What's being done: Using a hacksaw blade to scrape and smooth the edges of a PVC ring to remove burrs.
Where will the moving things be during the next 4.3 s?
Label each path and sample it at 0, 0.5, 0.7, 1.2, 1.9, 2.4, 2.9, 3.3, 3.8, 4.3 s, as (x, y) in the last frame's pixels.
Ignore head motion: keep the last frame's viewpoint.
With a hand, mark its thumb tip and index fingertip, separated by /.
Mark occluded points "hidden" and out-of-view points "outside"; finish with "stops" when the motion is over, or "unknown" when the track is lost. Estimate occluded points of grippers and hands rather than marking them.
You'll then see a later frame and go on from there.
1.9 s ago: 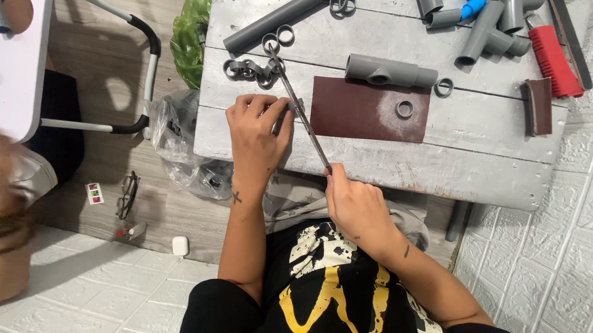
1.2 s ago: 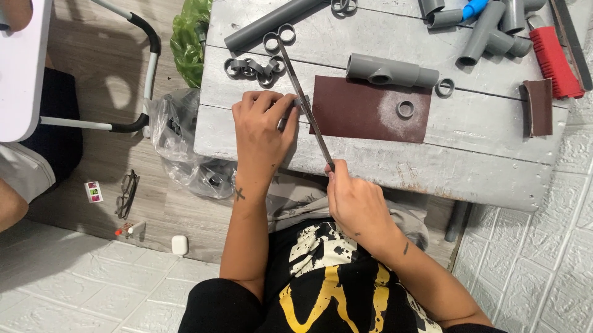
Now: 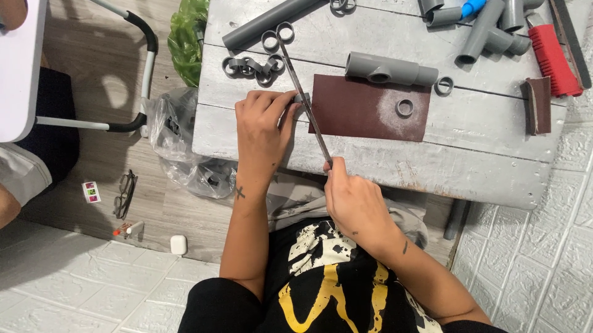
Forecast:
saw blade with black handle: (311, 119) (313, 121) (320, 122) (348, 129) (354, 128) (345, 125) (348, 113) (346, 117) (335, 118) (338, 115)
small gray PVC ring: (302, 98) (301, 102) (303, 105) (333, 105) (343, 102) (324, 92) (342, 109) (343, 110) (320, 94) (324, 99)
left hand: (297, 102)/(297, 93) (293, 102)/(296, 94) (300, 106)/(300, 97) (328, 106)/(334, 90) (335, 92)/(352, 86) (323, 90)/(328, 84) (340, 102)/(348, 100) (337, 100)/(349, 95) (320, 88)/(325, 81) (323, 91)/(324, 86)
right hand: (331, 176)/(326, 173) (337, 183)/(331, 182) (347, 186)/(337, 193) (375, 201)/(355, 208) (383, 199)/(363, 205) (375, 195)/(352, 202) (373, 186)/(353, 193) (370, 187)/(352, 193) (363, 187)/(341, 191) (363, 185)/(344, 191)

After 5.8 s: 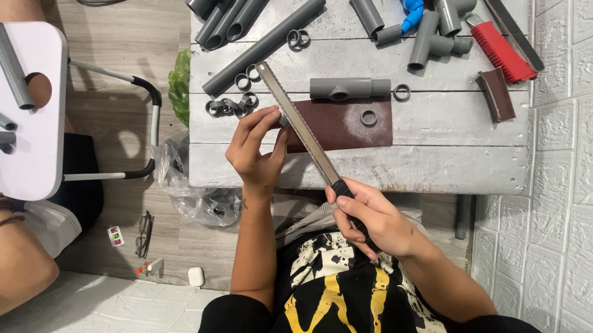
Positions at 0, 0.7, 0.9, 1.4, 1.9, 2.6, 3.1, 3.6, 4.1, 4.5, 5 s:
saw blade with black handle: (309, 139) (299, 141) (300, 142) (308, 132) (304, 127) (300, 135) (299, 131) (299, 130) (300, 128) (300, 124) (298, 123)
small gray PVC ring: (284, 121) (281, 125) (283, 125) (296, 126) (294, 123) (279, 116) (283, 118) (282, 118) (287, 123) stops
left hand: (284, 121)/(277, 111) (283, 122)/(273, 117) (283, 123)/(276, 118) (292, 122)/(289, 118) (290, 124)/(288, 118) (278, 116)/(272, 110) (278, 119)/(275, 115) (279, 117)/(274, 112) (282, 121)/(278, 117) (288, 122)/(284, 118) (286, 119)/(284, 115)
right hand: (342, 198)/(327, 204) (332, 208)/(315, 202) (335, 205)/(314, 198) (339, 196)/(318, 199) (334, 189)/(317, 193) (335, 195)/(317, 201) (333, 191)/(315, 196) (331, 189)/(315, 195) (333, 187)/(316, 193) (332, 181)/(318, 188) (330, 179)/(316, 185)

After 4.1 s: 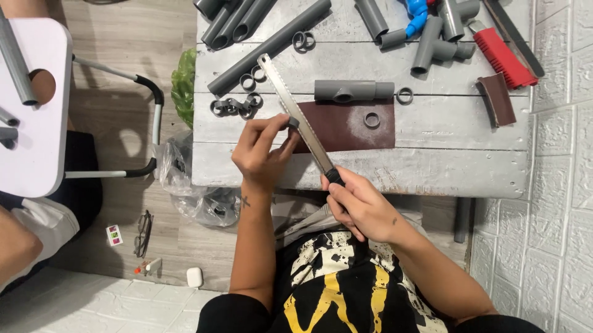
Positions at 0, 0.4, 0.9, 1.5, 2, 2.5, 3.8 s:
saw blade with black handle: (305, 128) (305, 124) (303, 123) (301, 125) (304, 113) (298, 116) (328, 142)
small gray PVC ring: (293, 123) (297, 124) (296, 122) (288, 115) (298, 117) (290, 116) (263, 108)
left hand: (287, 120)/(284, 116) (293, 122)/(290, 117) (291, 119)/(290, 114) (284, 116)/(279, 111) (292, 116)/(291, 111) (285, 115)/(283, 112) (263, 108)/(255, 102)
right hand: (337, 186)/(320, 193) (336, 181)/(322, 187) (334, 179)/(320, 184) (331, 181)/(318, 185) (330, 172)/(316, 177) (328, 175)/(312, 179) (351, 207)/(346, 211)

